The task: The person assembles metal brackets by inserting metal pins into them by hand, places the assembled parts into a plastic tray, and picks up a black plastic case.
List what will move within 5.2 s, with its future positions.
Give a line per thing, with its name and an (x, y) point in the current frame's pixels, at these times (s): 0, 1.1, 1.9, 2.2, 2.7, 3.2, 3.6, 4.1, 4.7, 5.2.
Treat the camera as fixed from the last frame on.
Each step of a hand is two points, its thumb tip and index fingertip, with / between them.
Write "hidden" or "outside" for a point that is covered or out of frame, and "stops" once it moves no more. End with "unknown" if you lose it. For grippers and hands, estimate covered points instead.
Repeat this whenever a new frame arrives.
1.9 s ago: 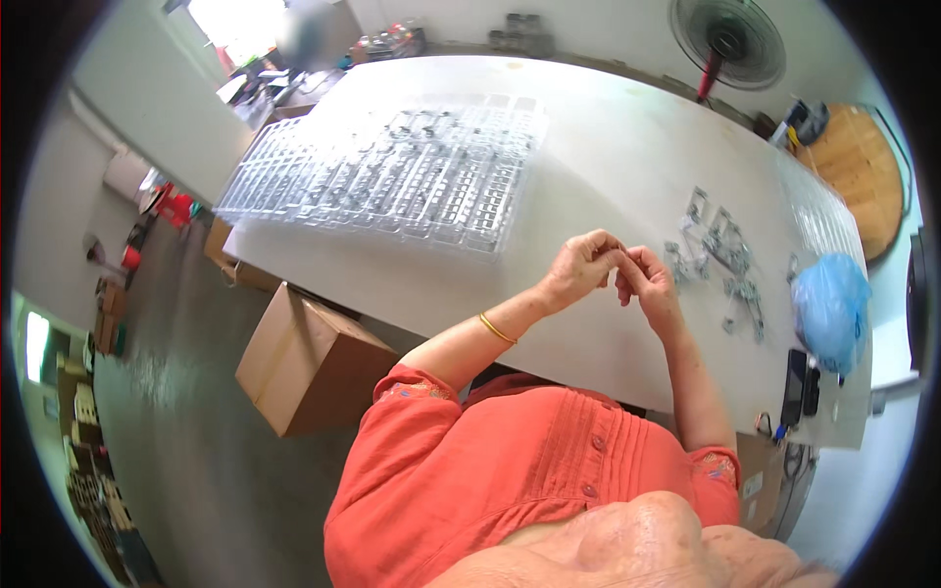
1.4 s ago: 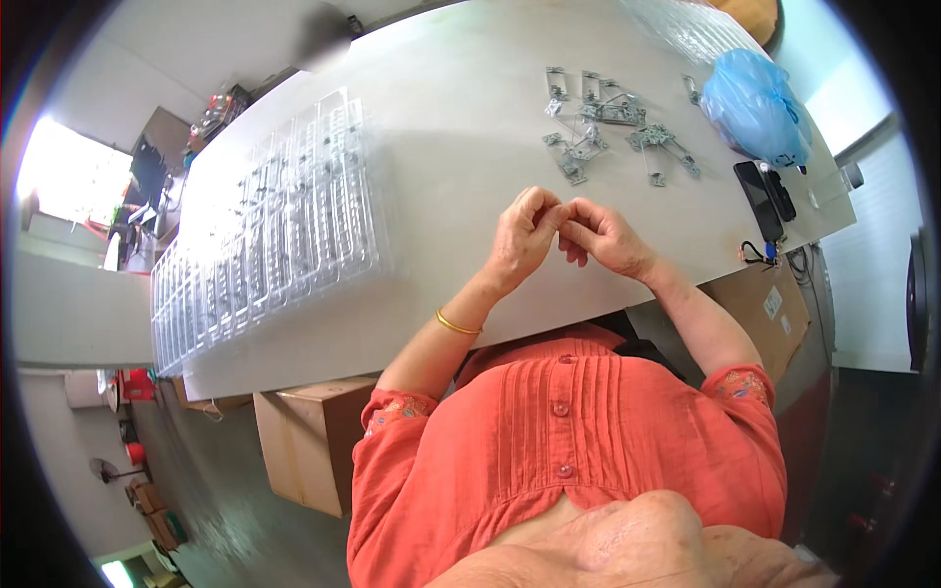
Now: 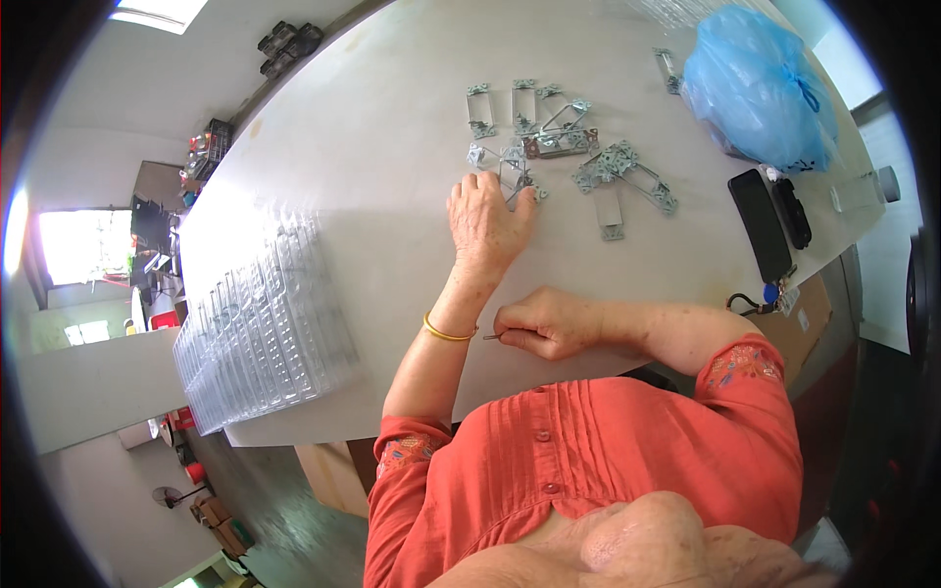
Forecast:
thin dark metal pin: (491, 337) (452, 215) (459, 253) (461, 244) (464, 243) (469, 243) (465, 240) (466, 245) stops
rectangular silver metal bracket: (503, 172) (453, 253) (453, 292) (438, 271) (439, 264) (457, 275) (436, 273) (437, 263) (464, 282) (442, 263)
left hand: (529, 196)/(496, 189) (463, 260)/(440, 243) (436, 261)/(458, 273) (423, 257)/(440, 266) (448, 263)/(451, 270) (470, 274)/(463, 276) (421, 262)/(441, 270) (436, 267)/(444, 274) (468, 286)/(466, 290) (426, 262)/(444, 268)
right hand: (507, 342)/(508, 336) (462, 226)/(465, 223) (470, 264)/(465, 261) (475, 249)/(476, 248) (478, 251)/(481, 249) (476, 248)/(476, 245) (473, 244)/(472, 243) (473, 248)/(475, 249) (478, 245)/(486, 262) (477, 257)/(476, 257)

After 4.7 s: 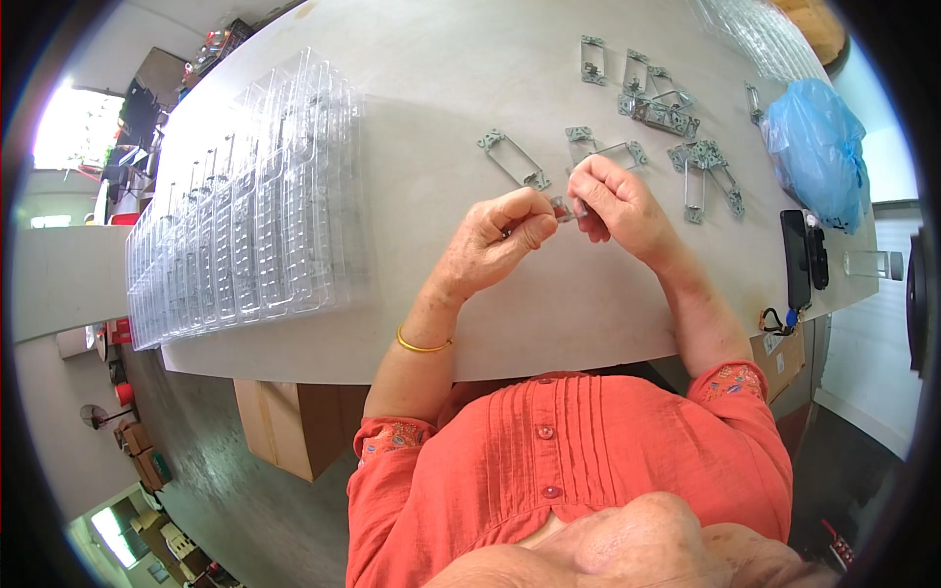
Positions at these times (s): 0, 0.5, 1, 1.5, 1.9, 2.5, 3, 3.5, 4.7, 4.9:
thin dark metal pin: (556, 178) (554, 181) (559, 176) (577, 152) (559, 173) (556, 173) (562, 170) (558, 177) (564, 168) (563, 169)
rectangular silver metal bracket: (545, 215) (529, 184) (521, 179) (533, 179) (524, 178) (516, 182) (531, 189) (532, 208) (528, 187) (529, 188)
left hand: (552, 219)/(543, 225) (513, 177)/(526, 192) (519, 181)/(523, 193) (517, 195)/(529, 161) (527, 201)/(523, 157) (511, 186)/(533, 170) (527, 193)/(538, 189) (546, 216)/(533, 200) (516, 188)/(534, 191) (518, 189)/(534, 190)
right hand: (572, 180)/(570, 202) (567, 192)/(563, 192) (574, 188)/(575, 188) (586, 168)/(580, 170) (575, 182)/(566, 191) (568, 184)/(561, 188) (576, 186)/(574, 189) (573, 186)/(563, 183) stops

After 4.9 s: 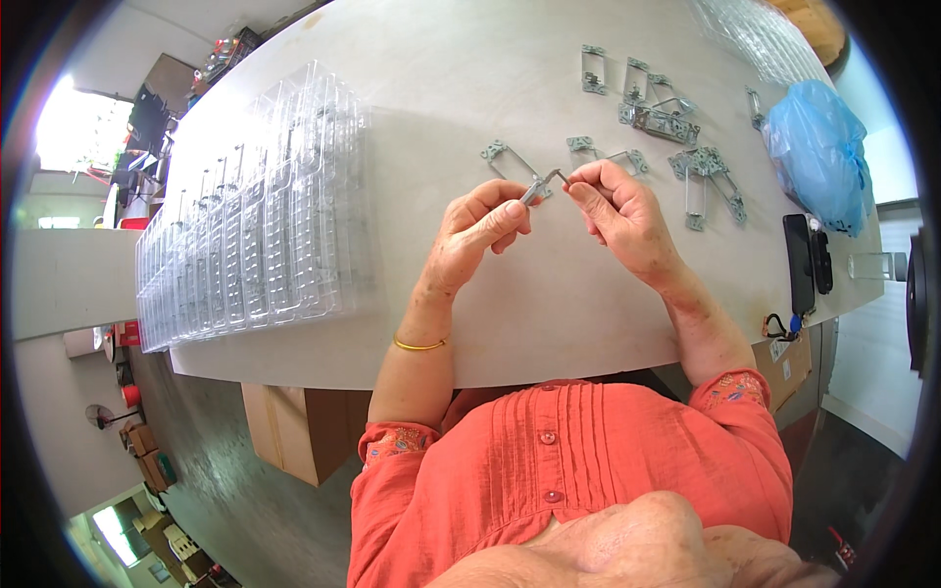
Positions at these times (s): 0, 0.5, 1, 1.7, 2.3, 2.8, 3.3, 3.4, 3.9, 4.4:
thin dark metal pin: (563, 178) (565, 183) (559, 184) (557, 186) (554, 179) (548, 185) (538, 204) (539, 201) (538, 209) (532, 210)
rectangular silver metal bracket: (529, 197) (556, 223) (528, 194) (526, 187) (457, 181) (463, 192) (458, 208) (460, 221) (228, 175) (248, 146)
left hand: (518, 199)/(536, 200) (547, 228)/(552, 224) (516, 196)/(534, 201) (518, 193)/(522, 191) (467, 187)/(442, 188) (428, 183)/(424, 181) (470, 222)/(465, 224) (465, 241)/(460, 242) (236, 190)/(237, 187) (248, 153)/(249, 152)
right hand: (574, 186)/(569, 190) (576, 185)/(567, 200) (571, 194)/(568, 198) (569, 194)/(566, 203) (565, 191)/(564, 201) (558, 195)/(558, 204) (548, 209)/(551, 218) (548, 208)/(551, 217) (543, 212)/(546, 220) (539, 216)/(542, 225)

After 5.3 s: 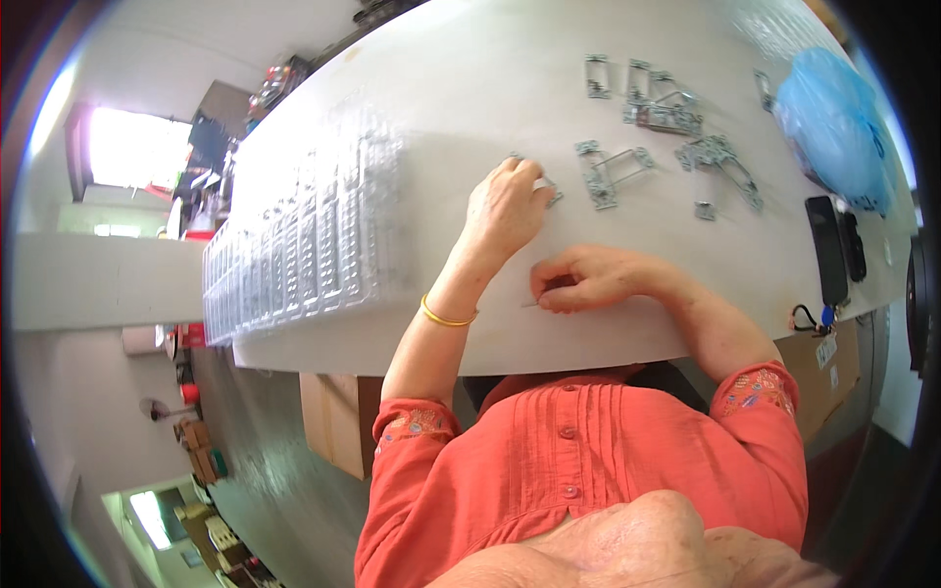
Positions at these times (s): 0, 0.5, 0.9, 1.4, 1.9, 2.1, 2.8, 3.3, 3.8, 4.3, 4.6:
thin dark metal pin: (531, 304) (557, 226) (576, 159) (579, 166) (571, 171) (567, 176) (568, 178) (566, 184) (600, 146) (567, 182) (564, 184)
rectangular silver metal bracket: (535, 179) (518, 175) (539, 179) (556, 197) (538, 202) (534, 202) (539, 202) (551, 218) (556, 228) (532, 205) (531, 203)
left hand: (542, 187)/(537, 178) (511, 183)/(516, 185) (503, 191)/(509, 186) (511, 193)/(532, 196) (525, 193)/(536, 218) (520, 193)/(530, 216) (537, 202)/(545, 222) (558, 227)/(549, 232) (563, 245)/(557, 252) (520, 201)/(529, 225) (523, 209)/(530, 228)
right hand: (548, 300)/(550, 300) (547, 267)/(547, 273) (586, 169)/(581, 173) (584, 178)/(584, 180) (582, 183)/(584, 183) (578, 188)/(581, 190) (578, 190)/(582, 184) (572, 195)/(570, 194) (600, 158)/(598, 165) (573, 188)/(575, 197) (571, 184)/(570, 190)

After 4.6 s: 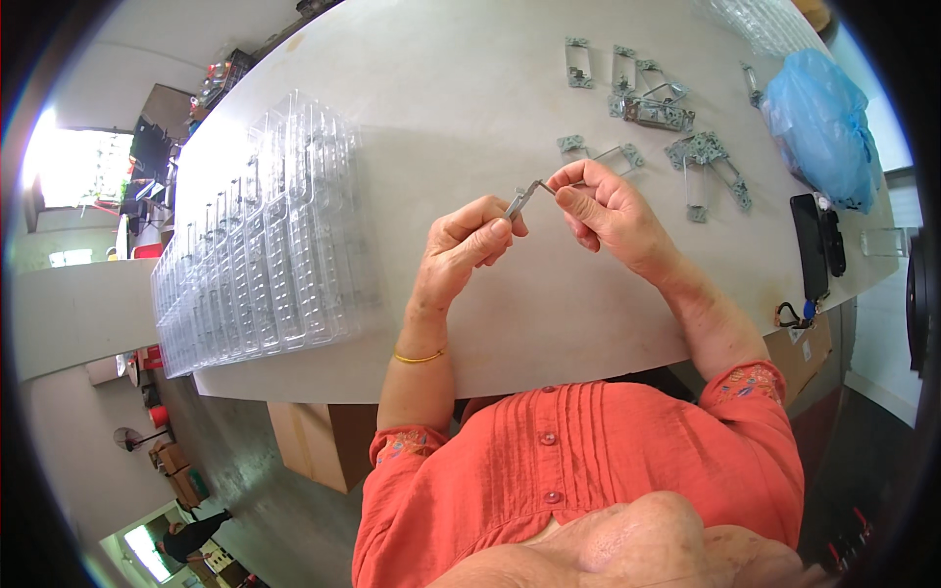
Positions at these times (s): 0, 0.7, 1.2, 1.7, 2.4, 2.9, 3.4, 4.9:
rectangular silver metal bracket: (512, 212) (536, 253) (514, 208) (524, 219) (523, 204) (495, 216) (512, 235) (577, 204)
left hand: (505, 220)/(511, 240) (542, 267)/(529, 278) (500, 210)/(514, 228) (525, 223)/(528, 240) (481, 238)/(522, 174) (488, 205)/(509, 179) (520, 214)/(540, 216) (577, 233)/(568, 219)
right hand: (559, 189)/(553, 194) (564, 196)/(567, 212) (560, 203)/(557, 207) (559, 205)/(562, 217) (572, 184)/(568, 189) (560, 196)/(558, 206) (554, 211)/(556, 217) (580, 179)/(588, 190)

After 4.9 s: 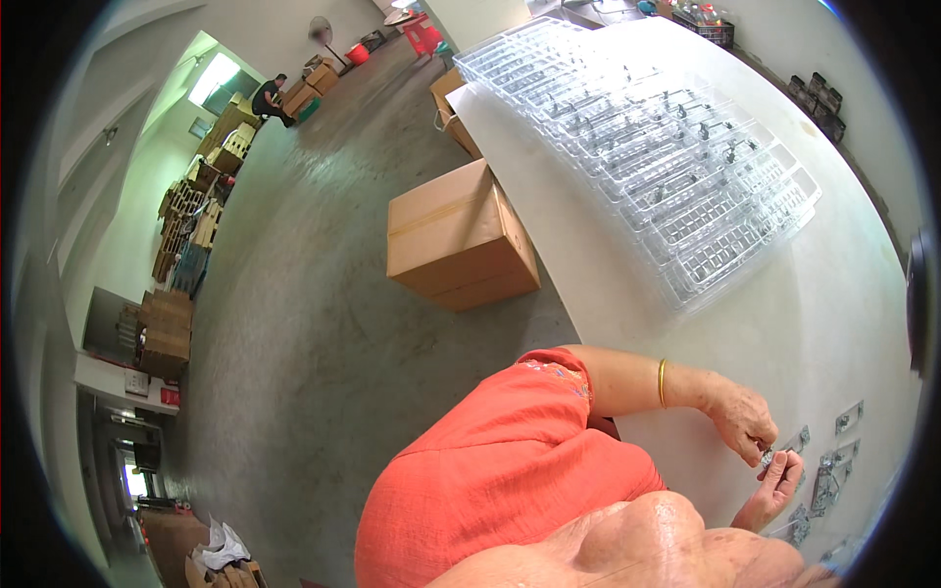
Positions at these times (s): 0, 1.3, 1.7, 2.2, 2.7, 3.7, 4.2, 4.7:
thin dark metal pin: hidden (777, 437) (775, 437) (798, 447) (772, 438) (779, 427) stops
rectangular silver metal bracket: (766, 456) (773, 422) (764, 436) (763, 446) (770, 427) (762, 380) (767, 376) (763, 310)
left hand: (749, 464)/(751, 450) (781, 416)/(765, 435) (767, 440)/(752, 441) (766, 448)/(749, 454) (774, 432)/(755, 436) (753, 380)/(777, 382) (756, 382)/(757, 384) (757, 301)/(765, 305)
right hand: (784, 453)/(775, 460) (770, 451)/(768, 450) (783, 447)/(772, 439) (791, 453)/(782, 455) (770, 444)/(760, 446) (776, 436)/(763, 443) stops

